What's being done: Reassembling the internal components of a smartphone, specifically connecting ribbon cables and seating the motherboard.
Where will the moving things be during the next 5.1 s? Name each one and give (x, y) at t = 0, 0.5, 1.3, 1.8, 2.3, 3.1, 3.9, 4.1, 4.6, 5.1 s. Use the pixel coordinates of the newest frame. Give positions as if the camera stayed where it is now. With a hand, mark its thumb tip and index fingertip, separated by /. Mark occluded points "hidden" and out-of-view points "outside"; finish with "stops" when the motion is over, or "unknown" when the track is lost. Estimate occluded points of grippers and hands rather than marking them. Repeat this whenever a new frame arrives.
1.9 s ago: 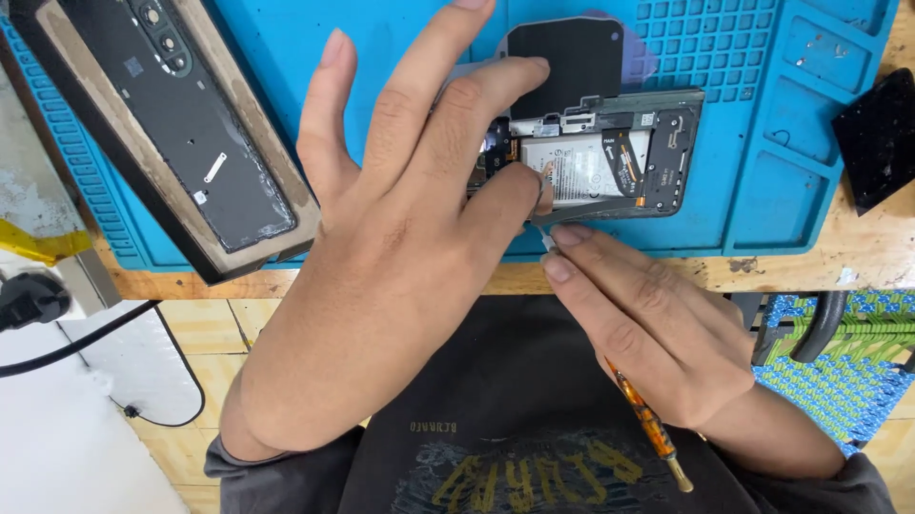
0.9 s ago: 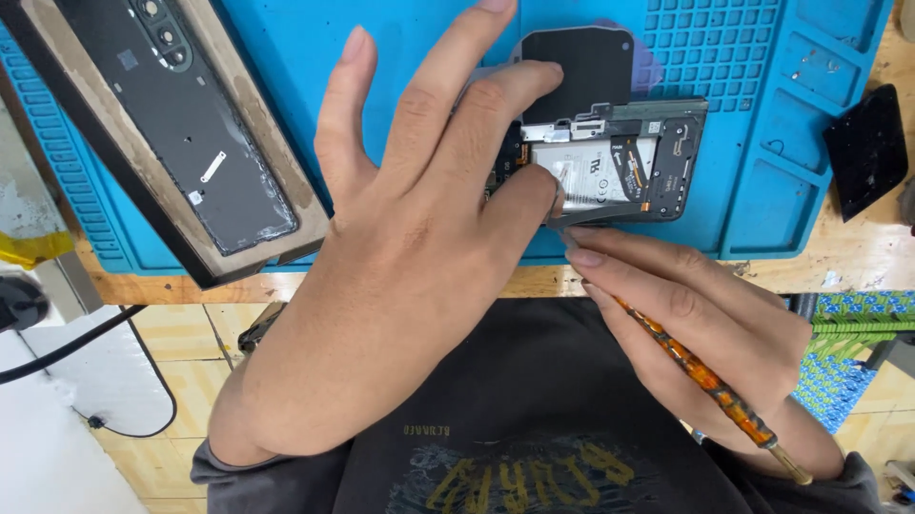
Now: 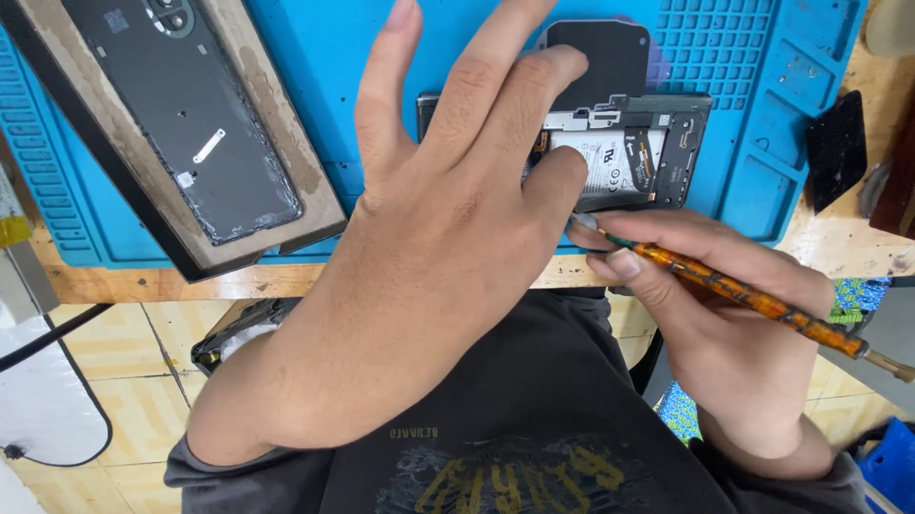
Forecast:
opened smartphone with exposed battery: (563, 154) (564, 162) (612, 166) (620, 169) (616, 173) (620, 170) (636, 175) stops
orange marbled precision knife: (736, 291) (729, 286) (766, 302) (767, 327) (686, 313) (713, 327) (794, 284) (794, 300) (786, 291) (785, 294)
left hand: (532, 130)/(522, 200) (532, 138)/(522, 206) (570, 186)/(577, 207) (610, 197)/(599, 204) (622, 194)/(613, 200) (600, 199)/(604, 207) (585, 207)/(603, 197) stops
right hand: (610, 262)/(617, 216) (610, 249)/(609, 216) (627, 253)/(629, 230) (633, 264)/(636, 234) (598, 310)/(579, 266) (610, 301)/(624, 243) (664, 256)/(653, 222) (656, 268)/(648, 240) (651, 256)/(644, 229) (641, 257)/(646, 227)

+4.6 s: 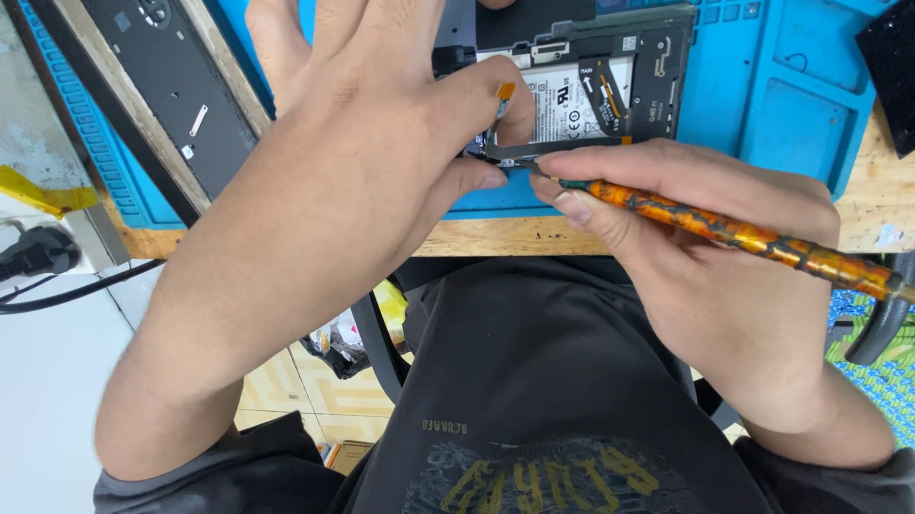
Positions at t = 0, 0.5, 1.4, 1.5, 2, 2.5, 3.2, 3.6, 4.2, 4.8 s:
opened smartphone with exposed battery: (540, 100) (538, 100) (538, 101) (538, 99) (535, 102) (531, 115) (486, 98) (464, 92) (450, 86) (466, 101)
orange marbled precision knife: (729, 233) (734, 239) (726, 228) (730, 247) (712, 235) (646, 210) (585, 383) (549, 229) (630, 204) (619, 205)
left hand: (495, 140)/(477, 128) (498, 145)/(479, 128) (502, 152)/(474, 128) (505, 159)/(470, 125) (483, 154)/(466, 134) (430, 180)/(442, 179) (452, 117)/(437, 116) (476, 95)/(439, 92) (449, 121)/(436, 94) (479, 96)/(447, 107)
right hand: (556, 193)/(550, 163) (551, 197)/(555, 160) (552, 187)/(552, 161) (553, 194)/(548, 166) (550, 191)/(555, 161) (547, 193)/(543, 172) (605, 388)/(533, 375) (592, 282)/(559, 214) (636, 229)/(555, 193) (627, 216)/(548, 193)

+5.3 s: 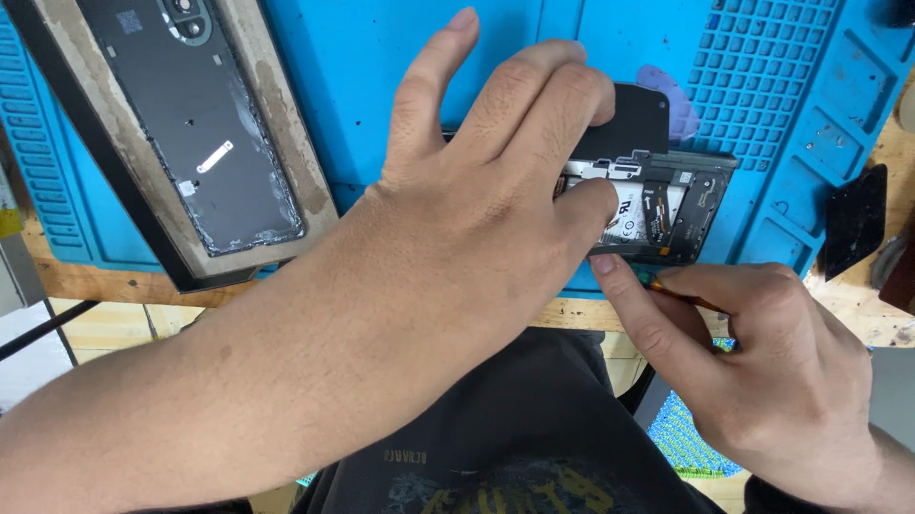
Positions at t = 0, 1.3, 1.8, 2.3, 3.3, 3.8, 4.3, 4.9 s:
opened smartphone with exposed battery: (589, 200) (593, 199) (607, 195) (598, 189) (600, 185) (608, 176) stops
orange marbled precision knife: (675, 293) (672, 286) (765, 481) (773, 351) (695, 386) (689, 391) (723, 357) (706, 368)
left hand: (599, 203)/(586, 192) (576, 196)/(585, 196) (540, 206)/(585, 197) (565, 214)/(553, 197) (588, 183)/(563, 179) (581, 214)/(563, 176) (557, 195)/(559, 174) (568, 195)/(564, 167)
right hand: (608, 298)/(625, 326) (614, 290)/(648, 328) (783, 505)/(787, 497) (645, 307)/(639, 273) (600, 322)/(596, 273) (591, 313)/(598, 270) (620, 310)/(615, 260) (590, 307)/(599, 256)

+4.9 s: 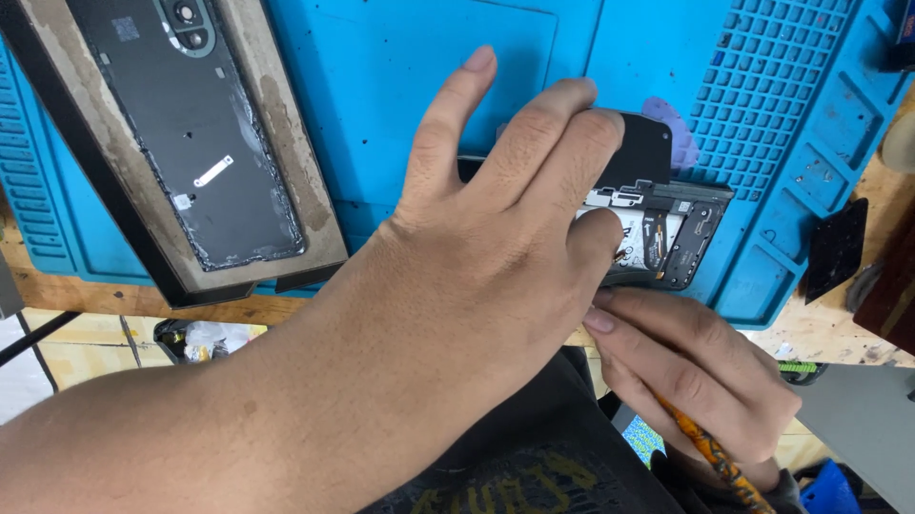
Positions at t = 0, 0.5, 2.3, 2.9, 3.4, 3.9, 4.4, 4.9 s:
opened smartphone with exposed battery: (600, 226) (590, 230) (520, 187) (528, 194) (528, 194) (497, 167) (496, 133) (494, 125)
orange marbled precision knife: (683, 423) (698, 426) (582, 494) hidden hidden hidden hidden hidden
yellow precision screwdriver with silver cap: hidden hidden hidden hidden hidden hidden (557, 42) (535, 170)
left hand: (564, 260)/(561, 236) (562, 225)/(553, 247) unknown
right hand: (579, 354)/(590, 311) (613, 379)/(606, 330) (523, 445)/(694, 411) unknown

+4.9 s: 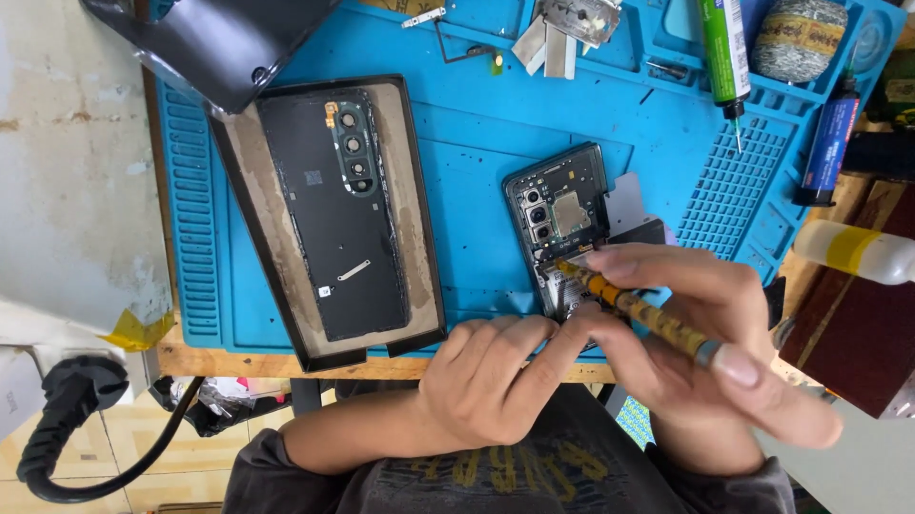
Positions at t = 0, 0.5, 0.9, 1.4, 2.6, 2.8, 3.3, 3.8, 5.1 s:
opened smartphone with exposed battery: (566, 243) (569, 257) (568, 272) (576, 295) (579, 325) (577, 317) (588, 306) (593, 307) (653, 325)
yellow precision screwdriver with silver cap: (636, 308) (633, 330) (635, 359) (634, 381) (708, 365) (690, 346) (741, 321) (741, 307) (724, 329)
left hand: (580, 334)/(579, 315) (576, 332)/(583, 315) (583, 362)/(594, 343) (553, 379)/(580, 373) (535, 330)/(533, 321) (511, 309)/(534, 328) (516, 277)/(537, 306) (536, 277)/(541, 304) (588, 280)/(571, 305)
right hand: (582, 320)/(657, 278) (596, 329)/(723, 375) (615, 378)/(697, 407) (595, 377)/(681, 419) (674, 337)/(864, 403) (661, 327)/(826, 354) (704, 306)/(879, 325) (705, 288)/(878, 308) (689, 319)/(769, 322)

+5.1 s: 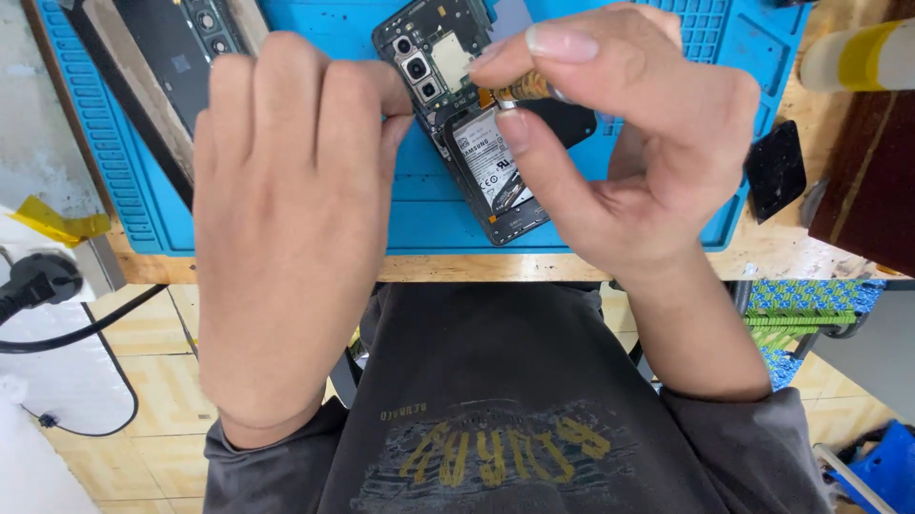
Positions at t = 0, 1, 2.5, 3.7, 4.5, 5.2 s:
opened smartphone with exposed battery: (466, 117) (395, 131) (403, 95) (383, 107) (416, 103) (425, 85)
yellow precision screwdriver with silver cap: (526, 89) (483, 75) outside (529, 45) (389, 89) (415, 52)
left hand: (392, 81)/(368, 109) (475, 274)/(479, 211) (456, 126)/(414, 87) (392, 188)/(322, 133) (417, 209)/(441, 205) (443, 204)/(449, 184)
right hand: (507, 100)/(542, 43) (473, 114)/(502, 6) (523, 15)/outside (553, 58)/outside (416, 103)/(400, 33) (452, 93)/outside

